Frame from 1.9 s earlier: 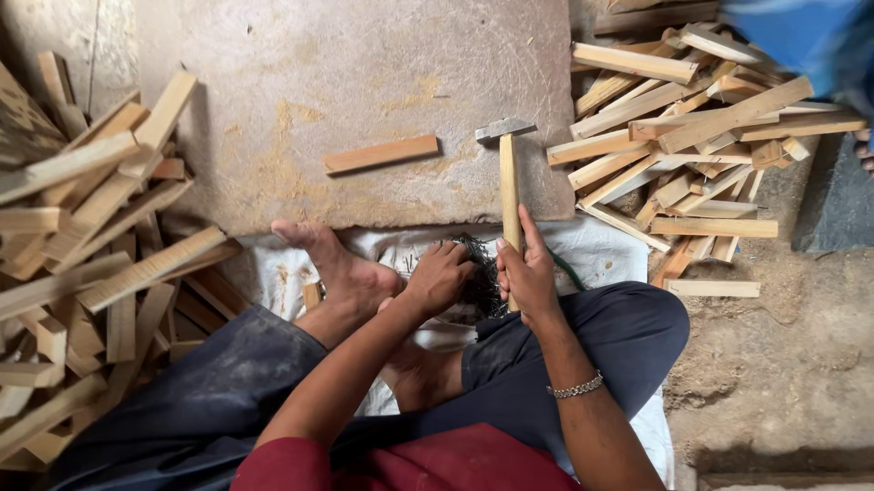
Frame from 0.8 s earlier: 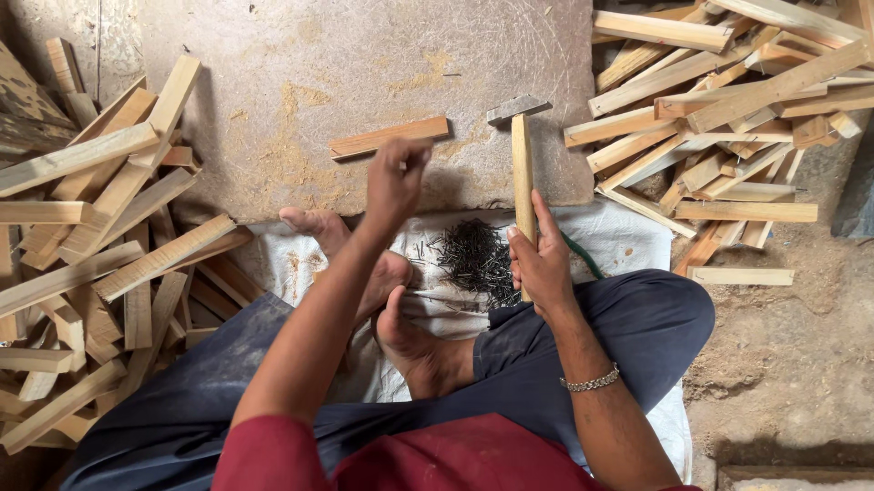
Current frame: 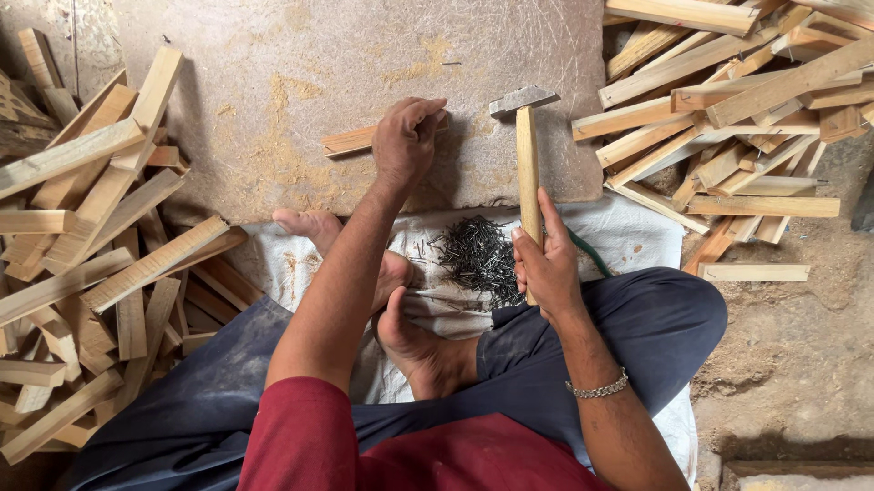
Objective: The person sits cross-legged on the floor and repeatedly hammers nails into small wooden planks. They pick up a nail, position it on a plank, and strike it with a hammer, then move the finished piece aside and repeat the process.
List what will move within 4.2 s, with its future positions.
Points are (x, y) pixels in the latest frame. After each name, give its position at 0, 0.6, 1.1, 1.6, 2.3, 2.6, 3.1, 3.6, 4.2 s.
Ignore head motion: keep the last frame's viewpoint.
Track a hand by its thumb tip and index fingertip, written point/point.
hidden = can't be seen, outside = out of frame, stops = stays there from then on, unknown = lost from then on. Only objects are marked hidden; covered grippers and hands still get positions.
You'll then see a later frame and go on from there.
wooden-handled hammer: (527, 175) (503, 140) (538, 139) (502, 149) (512, 168) (523, 187) (533, 162) (528, 165) (516, 156)
short orange-brown wooden plank: (381, 135) (392, 129) (395, 128) (392, 125) (502, 25) hidden hidden hidden hidden
short pale wood-grained plank: (68, 158) (68, 158) (68, 158) (68, 158) (68, 158) (68, 158) (54, 156) (393, 116) (393, 128)
left hand: (439, 111)/(442, 108) (462, 114)/(428, 61) (439, 115)/(416, 57) (432, 108)/(414, 54) (472, 51)/(473, 44) (539, 119)/(554, 70) (132, 137)/(124, 125) (403, 101)/(416, 96) (498, 262)/(500, 248)
right hand: (515, 233)/(542, 190) (507, 232)/(525, 184) (511, 229)/(540, 195) (504, 224)/(523, 180) (509, 215)/(526, 178) (517, 209)/(527, 168) (530, 206)/(542, 165) (525, 208)/(539, 168) (509, 219)/(529, 175)

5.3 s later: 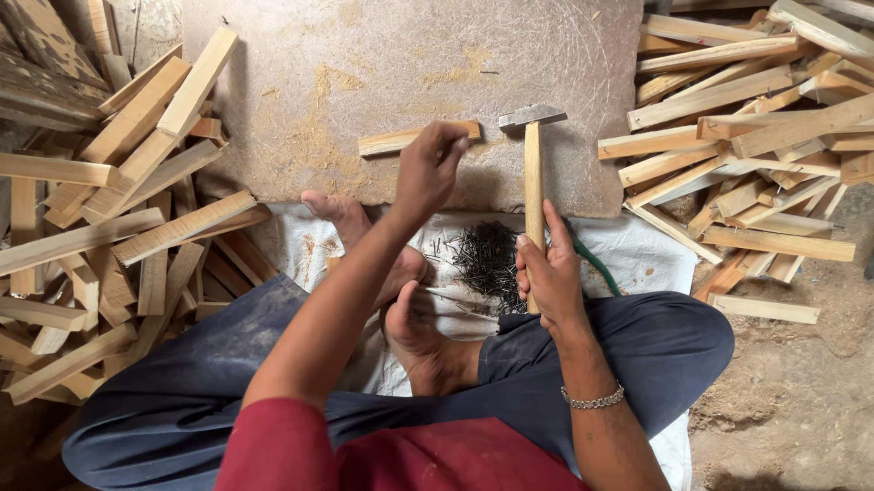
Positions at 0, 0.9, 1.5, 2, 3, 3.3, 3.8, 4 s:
wooden-handled hammer: (534, 188) (534, 197) (511, 174) (516, 168) (545, 180) (557, 173) (556, 177) (545, 182)
short pale wood-grained plank: (415, 139) (414, 143) (414, 144) (415, 148) (416, 138) (455, 65) (423, 122) (423, 122)
left hand: (463, 144)/(461, 144) (474, 132)/(476, 126) (482, 139)/(463, 87) (486, 139)/(461, 85) (482, 134)/(482, 96) (468, 71)/(472, 47) (410, 149)/(386, 140) (499, 281)/(502, 265)
right hand: (520, 239)/(544, 201) (521, 250)/(545, 212) (513, 248)/(533, 204) (521, 247)/(540, 204) (532, 241)/(556, 201) (537, 233)/(567, 195) (536, 236)/(564, 196) (537, 247)/(562, 207)

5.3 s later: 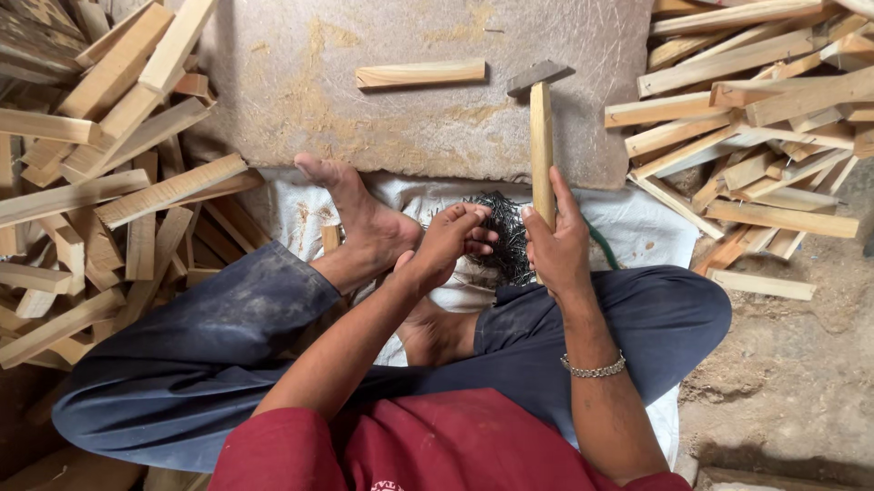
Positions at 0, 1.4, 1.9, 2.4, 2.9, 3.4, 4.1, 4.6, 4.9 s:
wooden-handled hammer: (542, 150) (533, 155) (538, 164) (535, 163) (541, 162) (540, 161) (541, 162) (538, 165) (538, 168)
small dark nail: hidden hidden hidden hidden hidden hidden (470, 202) (460, 71) (468, 74)
left hand: (478, 211)/(487, 214) (467, 69)/(469, 56) (530, 66)/(528, 45) (491, 263)/(495, 246) (498, 262)/(496, 258) (504, 251)/(499, 248) (466, 210)/(469, 197) (460, 78)/(458, 69) (464, 74)/(465, 69)
right hand: (526, 211)/(554, 168) (516, 219)/(542, 178) (528, 212)/(548, 176) (526, 212)/(543, 177) (530, 209)/(551, 174) (531, 208)/(550, 173) (530, 210)/(550, 175) (529, 215)/(548, 179) (530, 220)/(548, 186)

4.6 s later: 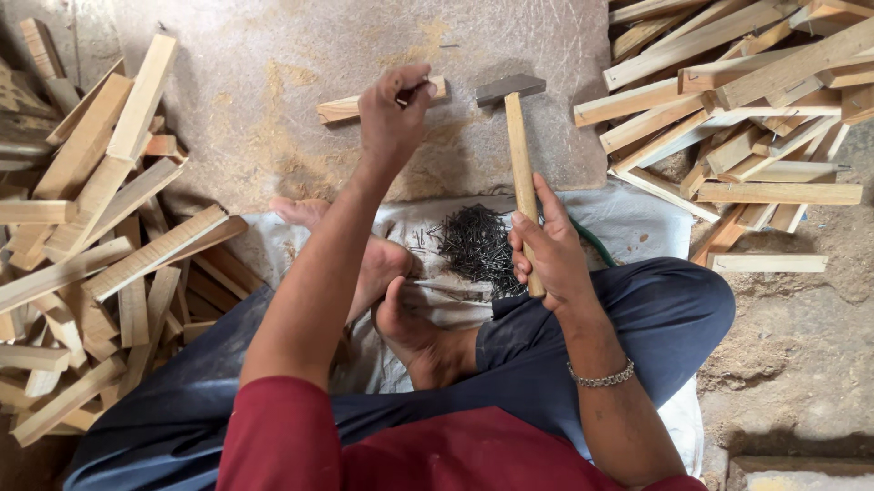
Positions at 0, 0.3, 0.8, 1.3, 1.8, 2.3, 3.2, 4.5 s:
wooden-handled hammer: (520, 164) (520, 167) (520, 168) (519, 167) (521, 168) (499, 120) (532, 111) (515, 176)
small dark nail: (427, 79) (437, 80) (434, 74) (435, 78) (441, 85) (457, 87) hidden hidden
left hand: (429, 87)/(426, 78) (434, 81)/(434, 75) (430, 74)/(429, 73) (431, 79)/(431, 78) (439, 84)/(437, 80) (456, 87)/(432, 47) (438, 93)/(407, 34) (702, 9)/outside

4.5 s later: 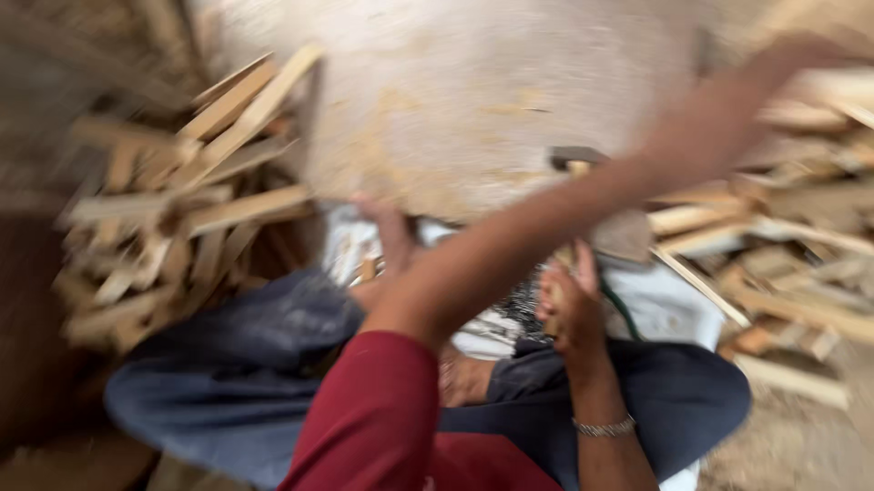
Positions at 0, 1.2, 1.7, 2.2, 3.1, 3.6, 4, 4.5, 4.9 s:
wooden-handled hammer: (567, 239) (579, 220) (576, 222) (587, 218) (589, 213) (581, 225) stops
short light cream wooden plank: (284, 85) (451, 89) (493, 151) (484, 153) stops
left hand: (771, 140)/(810, 53) (416, 105)/(430, 120) (461, 160)/(469, 150) (531, 301)/(533, 294) (548, 290)/(549, 283) (520, 243)/(525, 233) (526, 151)/(531, 145) (528, 154)/(533, 149) (535, 154)/(540, 150)
right hand: (555, 266)/(571, 239) (568, 254)/(588, 226) (562, 260)/(582, 230) (560, 258)/(595, 227) (573, 250)/(598, 219) (561, 260)/(585, 229) (555, 266)/(582, 237) (555, 270)/(583, 243) (553, 275)/(585, 243)

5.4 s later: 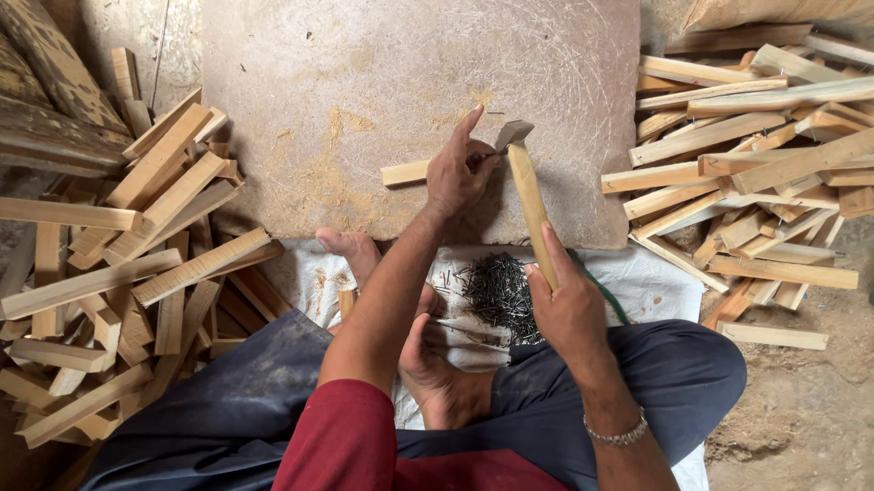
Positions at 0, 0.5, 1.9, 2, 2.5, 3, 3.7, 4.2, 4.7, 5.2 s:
wooden-handled hammer: (530, 198) (547, 180) (551, 193) (550, 193) (551, 193) (552, 193) (553, 192) (551, 194) stops
short light cream wooden plank: (436, 169) (437, 169) (431, 154) stops
left hand: (496, 160)/(475, 107) (496, 160)/(466, 105) (392, 149)/(375, 142) (425, 152)/(413, 132) (495, 233)/(489, 232) (511, 290)/(509, 282) (503, 284)/(508, 277) (507, 280)/(512, 270) (516, 285)/(519, 274) (524, 284)/(525, 282)
right hand: (528, 271)/(548, 225) (540, 265)/(566, 222) (536, 247)/(561, 208) (535, 244)/(561, 205) (537, 246)/(564, 205) (537, 244)/(563, 205) (539, 246)/(566, 207) (537, 248)/(565, 209) (533, 251)/(562, 210) (531, 252)/(560, 212)

